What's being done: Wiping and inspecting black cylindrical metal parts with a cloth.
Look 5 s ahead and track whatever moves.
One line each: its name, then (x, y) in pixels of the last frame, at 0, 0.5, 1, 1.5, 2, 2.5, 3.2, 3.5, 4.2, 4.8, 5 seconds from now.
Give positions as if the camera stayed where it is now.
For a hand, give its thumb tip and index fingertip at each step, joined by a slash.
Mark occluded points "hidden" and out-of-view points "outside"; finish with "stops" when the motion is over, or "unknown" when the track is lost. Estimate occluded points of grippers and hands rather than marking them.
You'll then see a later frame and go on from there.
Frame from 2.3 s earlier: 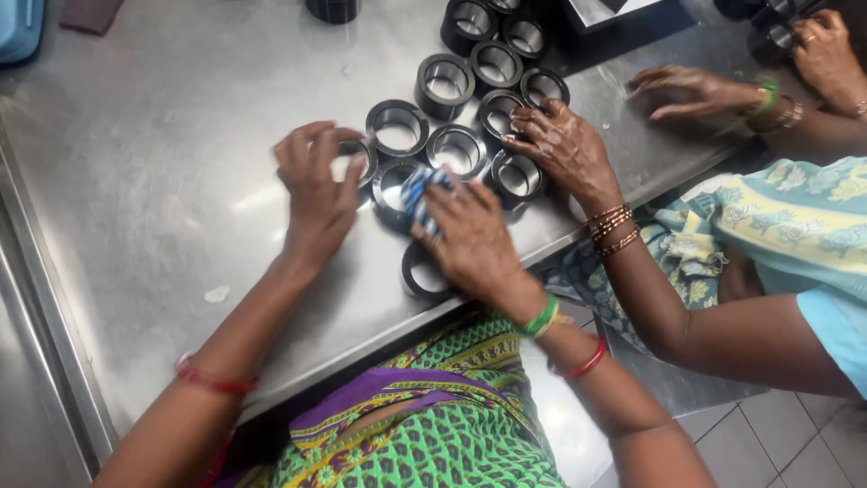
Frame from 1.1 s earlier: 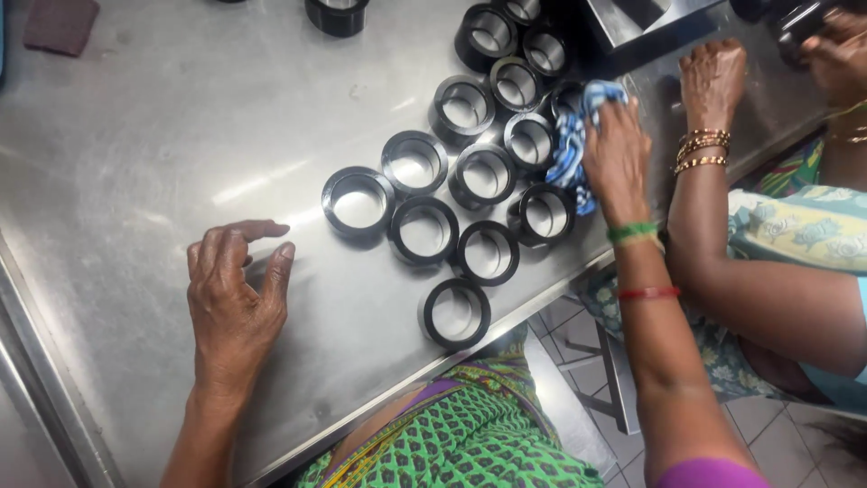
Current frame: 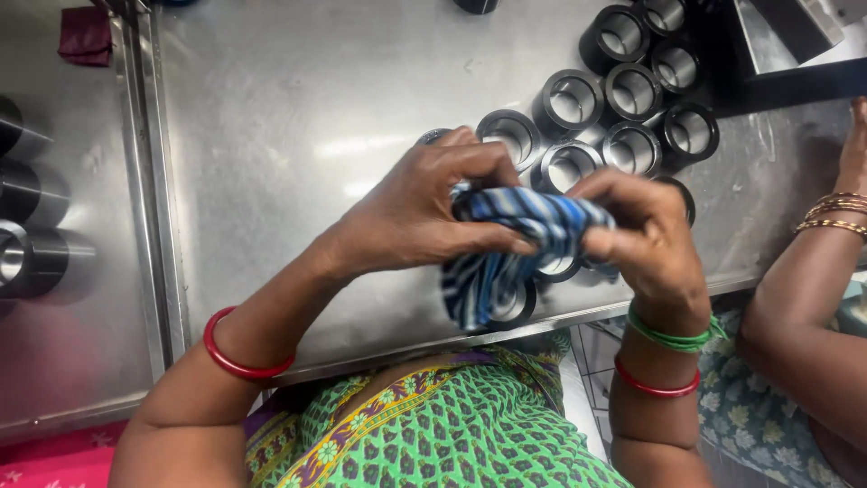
blue and white striped cloth: (512, 241) (690, 327) (433, 223) (496, 241) (529, 271) (510, 250) (507, 244) (500, 284) (495, 273) (601, 266) (644, 272)
black metal cylinder: (436, 144) (437, 167) (448, 203) (464, 254) (500, 267) (474, 249) (458, 261) (461, 241) (415, 250) (338, 231) (293, 189)
left hand: (526, 255)/(511, 207) (445, 231)/(440, 197) (412, 202)/(433, 196) (450, 201)/(467, 220) (478, 201)/(500, 214) (435, 193)/(471, 202) (453, 197)/(474, 223) (429, 191)/(457, 202) (392, 195)/(447, 207) (391, 253)/(352, 245) (326, 228)/(305, 214)
right hand: (596, 224)/(583, 198) (692, 341)/(706, 254) (410, 272)/(416, 231) (483, 208)/(476, 207) (574, 207)/(480, 213) (492, 267)/(511, 217) (463, 291)/(488, 232) (477, 284)/(487, 227) (498, 282)/(498, 266) (616, 258)/(612, 238) (669, 263)/(680, 237)

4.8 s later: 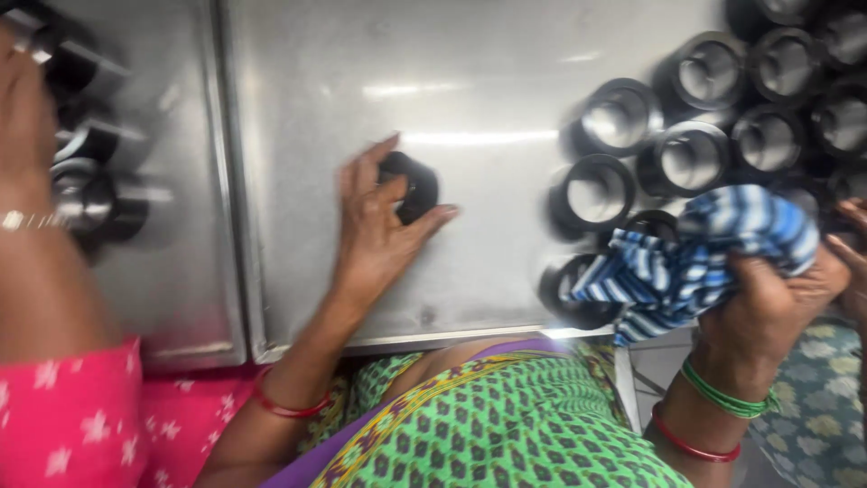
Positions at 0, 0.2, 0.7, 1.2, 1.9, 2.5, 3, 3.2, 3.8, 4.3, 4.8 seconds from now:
blue and white striped cloth: (704, 255) (759, 267) (672, 274) (544, 208) (559, 266) (608, 268) (702, 307) (683, 293) (702, 273) (556, 229) (577, 281)
black metal cylinder: (405, 187) (356, 135) (337, 73) stops
black metal cylinder: (593, 194) (593, 194) (565, 202) (553, 257) (559, 278) (564, 260) (430, 208) (403, 173) (334, 164) stops
black metal cylinder: (580, 290) (580, 290) (580, 290) (580, 290) (580, 290) (580, 290) (580, 290) (580, 290) (562, 265) (536, 244) (574, 285)
left hand: (452, 215)/(411, 202) (383, 181)/(362, 163) (555, 245)/(556, 217) (504, 203)/(533, 205) (536, 183)/(550, 193) (499, 177)/(552, 187) (456, 209)/(448, 177) (413, 188)/(412, 150) (569, 310)/(551, 296) (506, 178)/(528, 202) (540, 193)/(570, 222)
right hand: (726, 247)/(728, 224) (795, 261)/(821, 231) (666, 256)/(676, 245) (513, 214)/(537, 191) (589, 204)/(541, 208) (590, 260)/(600, 251) (680, 298)/(703, 283) (655, 283)/(678, 265) (686, 244)/(707, 237) (569, 178)/(552, 182) (647, 206)/(575, 235)

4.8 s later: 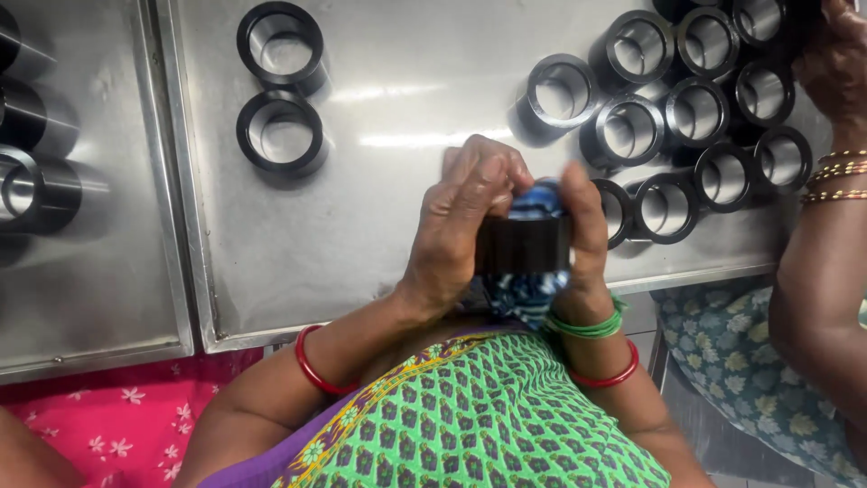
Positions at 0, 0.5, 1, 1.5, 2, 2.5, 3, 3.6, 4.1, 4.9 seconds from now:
blue and white striped cloth: (534, 251) (514, 274) (634, 251) (656, 271) (638, 271) (546, 181) (572, 252) (571, 242) (663, 230) (570, 229)
black metal cylinder: (523, 245) (489, 211) (467, 236) (430, 223) (362, 79) stops
black metal cylinder: (558, 94) (558, 94) (558, 94) (558, 94) (569, 92) (527, 229) (569, 267) (553, 204) (522, 187) (413, 127)
black metal cylinder: (604, 214) (604, 214) (604, 214) (604, 214) (604, 214) (604, 214) (604, 214) (604, 214) (604, 214) (585, 191)
left hand: (490, 162)/(521, 191) (441, 151)/(487, 160) (429, 137)/(545, 175) (468, 241)/(463, 198) (546, 176)/(568, 115) (523, 182)/(539, 195) (552, 187)/(564, 223) (487, 139)/(541, 158) (505, 223)/(501, 170) (522, 217)/(547, 180)
right hand: (595, 174)/(529, 206) (596, 187)/(502, 187) (695, 234)/(662, 225) (759, 233)/(713, 247) (737, 228)/(684, 236) (502, 210)/(568, 173) (635, 174)/(558, 188) (612, 184)/(573, 217) (659, 182)/(665, 200) (523, 264)/(539, 245)

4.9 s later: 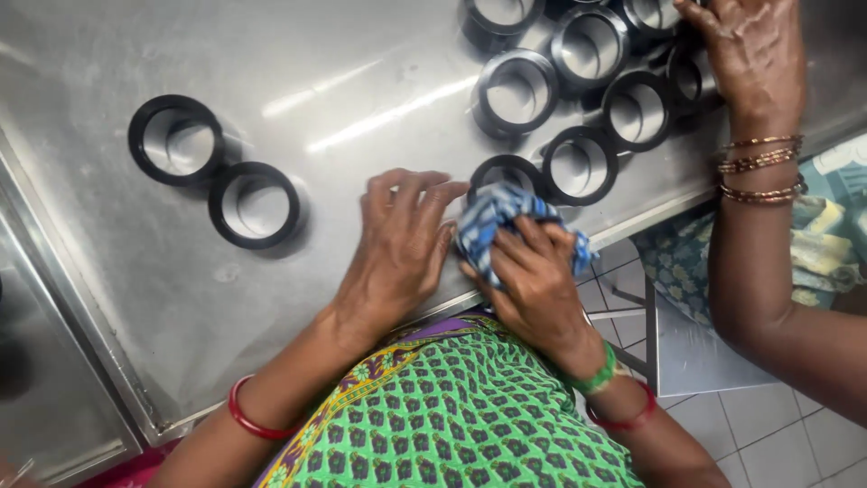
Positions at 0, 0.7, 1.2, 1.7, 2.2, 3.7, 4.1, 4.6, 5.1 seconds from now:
blue and white striped cloth: (508, 224) (607, 233) (481, 238) (503, 244) (567, 146) (473, 203) (487, 257) (504, 261) (588, 153)
black metal cylinder: (507, 187) (484, 201) (435, 224) (437, 247) (333, 137) (213, 94) stops
black metal cylinder: (516, 92) (516, 92) (516, 92) (516, 92) (520, 100) (449, 194) (464, 253) (411, 203) (281, 149)
black metal cylinder: (580, 165) (580, 165) (580, 165) (580, 165) (580, 165) (580, 165) (580, 165) (580, 165) (563, 176)
left hand: (451, 227)/(463, 186) (500, 245)/(495, 229) (391, 175)/(419, 196) (401, 141)/(465, 160) (377, 177)/(363, 142) (417, 155)/(452, 168) (430, 176)/(451, 191) (366, 140)/(401, 155) (334, 161)/(293, 160)
right hand: (469, 271)/(482, 247) (651, 186)/(633, 186) (489, 147)/(446, 174) (533, 126)/(442, 176) (560, 97)/(584, 86) (489, 125)/(455, 145) (476, 167)/(463, 208) (513, 194)/(509, 213) (548, 177)/(573, 163)

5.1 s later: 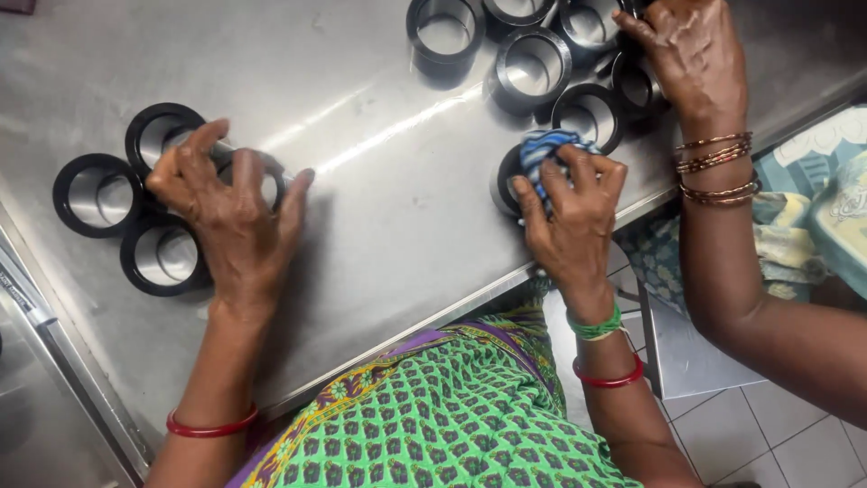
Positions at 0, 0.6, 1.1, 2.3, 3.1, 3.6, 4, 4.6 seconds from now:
blue and white striped cloth: (551, 156) (490, 203) (394, 206) (445, 272) (557, 205) (532, 219) (403, 221) (425, 249)
black metal cylinder: (526, 180) (410, 206) hidden (368, 247) (237, 240) (233, 248) stops
black metal cylinder: (585, 122) (585, 122) (585, 122) (585, 122) (562, 139) (383, 224) (390, 242) (408, 286)
left hand: (309, 188)/(269, 191) (454, 244)/(448, 226) (398, 200)/(424, 200) (342, 182)/(384, 194) (320, 254)/(285, 248) (431, 258)/(410, 232) (403, 209)/(425, 220) (335, 217)/(388, 208)
right hand: (515, 183)/(539, 167) (463, 231)/(477, 218) (384, 235)/(398, 194) (441, 201)/(427, 208) (535, 160)/(573, 180) (536, 171)/(533, 177) (381, 265)/(396, 224) (455, 180)/(427, 213)

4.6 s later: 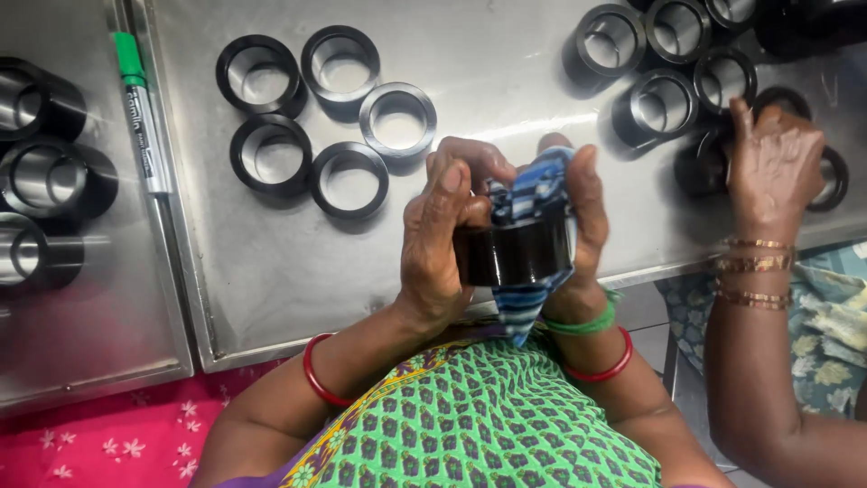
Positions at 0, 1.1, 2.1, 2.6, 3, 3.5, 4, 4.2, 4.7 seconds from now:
blue and white striped cloth: (534, 224) (671, 232) (498, 196) (496, 209) (492, 232) (576, 228) (509, 248) (529, 275) (536, 260)
black metal cylinder: (513, 252) (430, 206) (353, 174) (358, 171) stops
black metal cylinder: (707, 163) (669, 198) (468, 209) (469, 209) (469, 207) (486, 208) (497, 232) (508, 288) (512, 242)
left hand: (451, 172)/(496, 179) (459, 236)/(415, 225) (388, 203)/(356, 186) (407, 176)/(383, 172) (401, 180)/(382, 176) (503, 230)/(479, 228) (472, 198)/(490, 206) (472, 217)/(492, 259) (464, 159)/(509, 191)
right hand: (589, 164)/(544, 190) (708, 177)/(707, 206) (485, 220)/(488, 189) (487, 241)/(494, 219) (508, 275)/(481, 247) (566, 234)/(574, 211) (537, 175)/(510, 184) (553, 225)/(534, 264) (607, 173)/(528, 226)

